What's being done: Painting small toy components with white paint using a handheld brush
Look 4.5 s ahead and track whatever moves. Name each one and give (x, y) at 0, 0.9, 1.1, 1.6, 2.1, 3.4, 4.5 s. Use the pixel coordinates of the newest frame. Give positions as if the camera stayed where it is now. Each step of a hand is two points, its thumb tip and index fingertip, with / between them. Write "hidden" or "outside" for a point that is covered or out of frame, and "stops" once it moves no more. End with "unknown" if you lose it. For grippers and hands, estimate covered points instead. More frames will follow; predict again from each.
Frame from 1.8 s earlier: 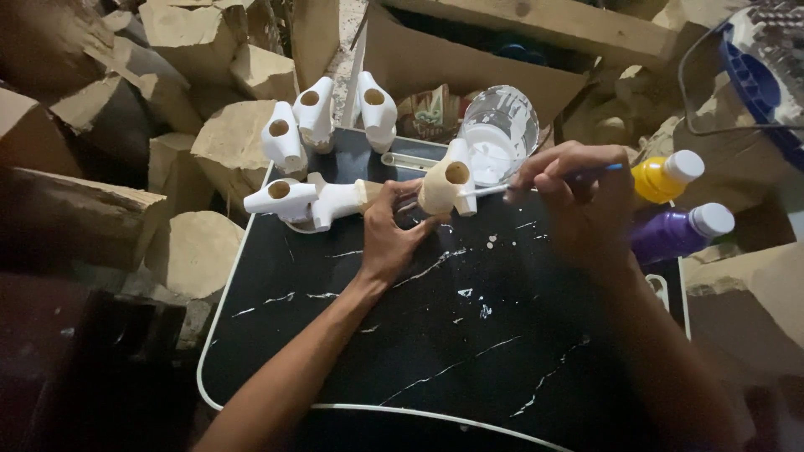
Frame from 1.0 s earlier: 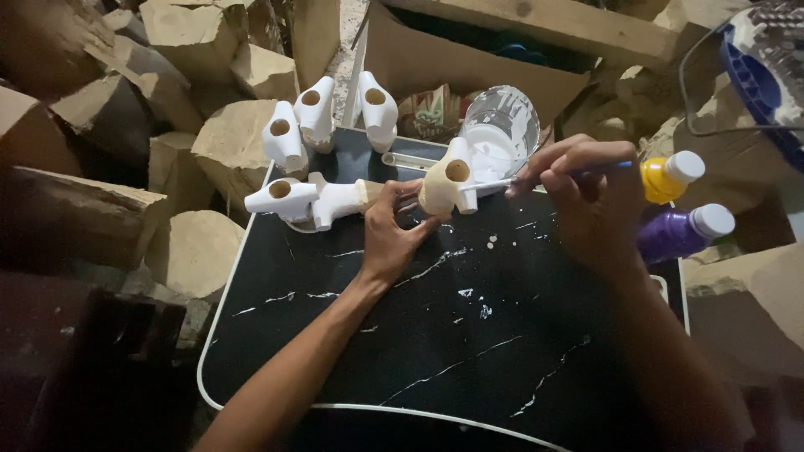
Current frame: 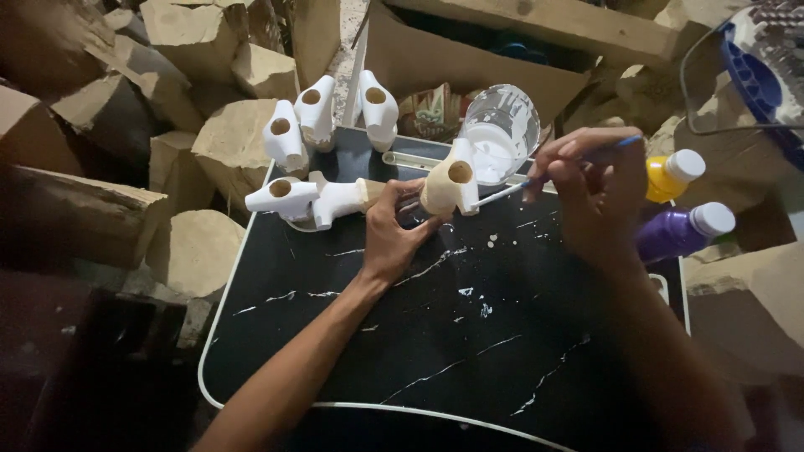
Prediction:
blue-handled paintbrush: (555, 172) (550, 167) (566, 163) (567, 164) (566, 164) (571, 145) (571, 152)
right hand: (554, 158)/(570, 152) (553, 151)/(568, 147) (571, 154)/(588, 146) (569, 150)/(584, 143) (575, 147)/(583, 139) (583, 133)/(594, 129) (570, 153)/(576, 146)

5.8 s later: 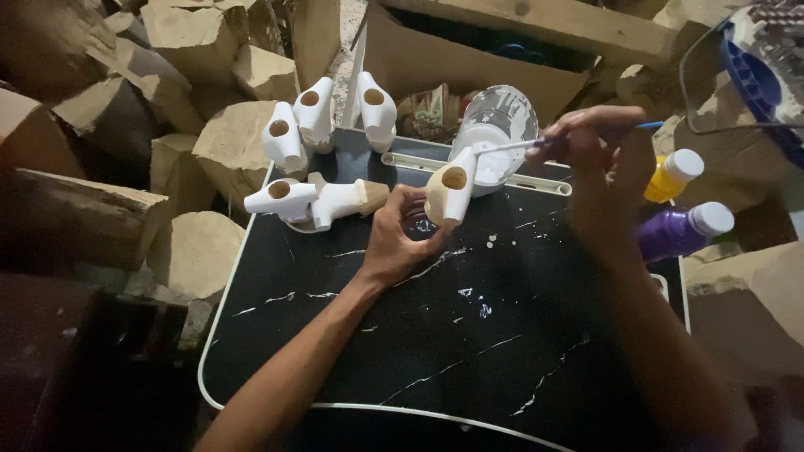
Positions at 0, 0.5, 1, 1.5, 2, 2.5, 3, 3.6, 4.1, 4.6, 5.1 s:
right hand: (579, 124)/(581, 122) (591, 122)/(593, 118) (579, 121)/(588, 121) (575, 126)/(575, 122) (576, 126)/(577, 123) (578, 121)/(581, 121) (582, 117)/(581, 119) (588, 116)/(593, 116) (594, 122)/(589, 118) (600, 109)/(598, 117) (606, 115)/(605, 115)

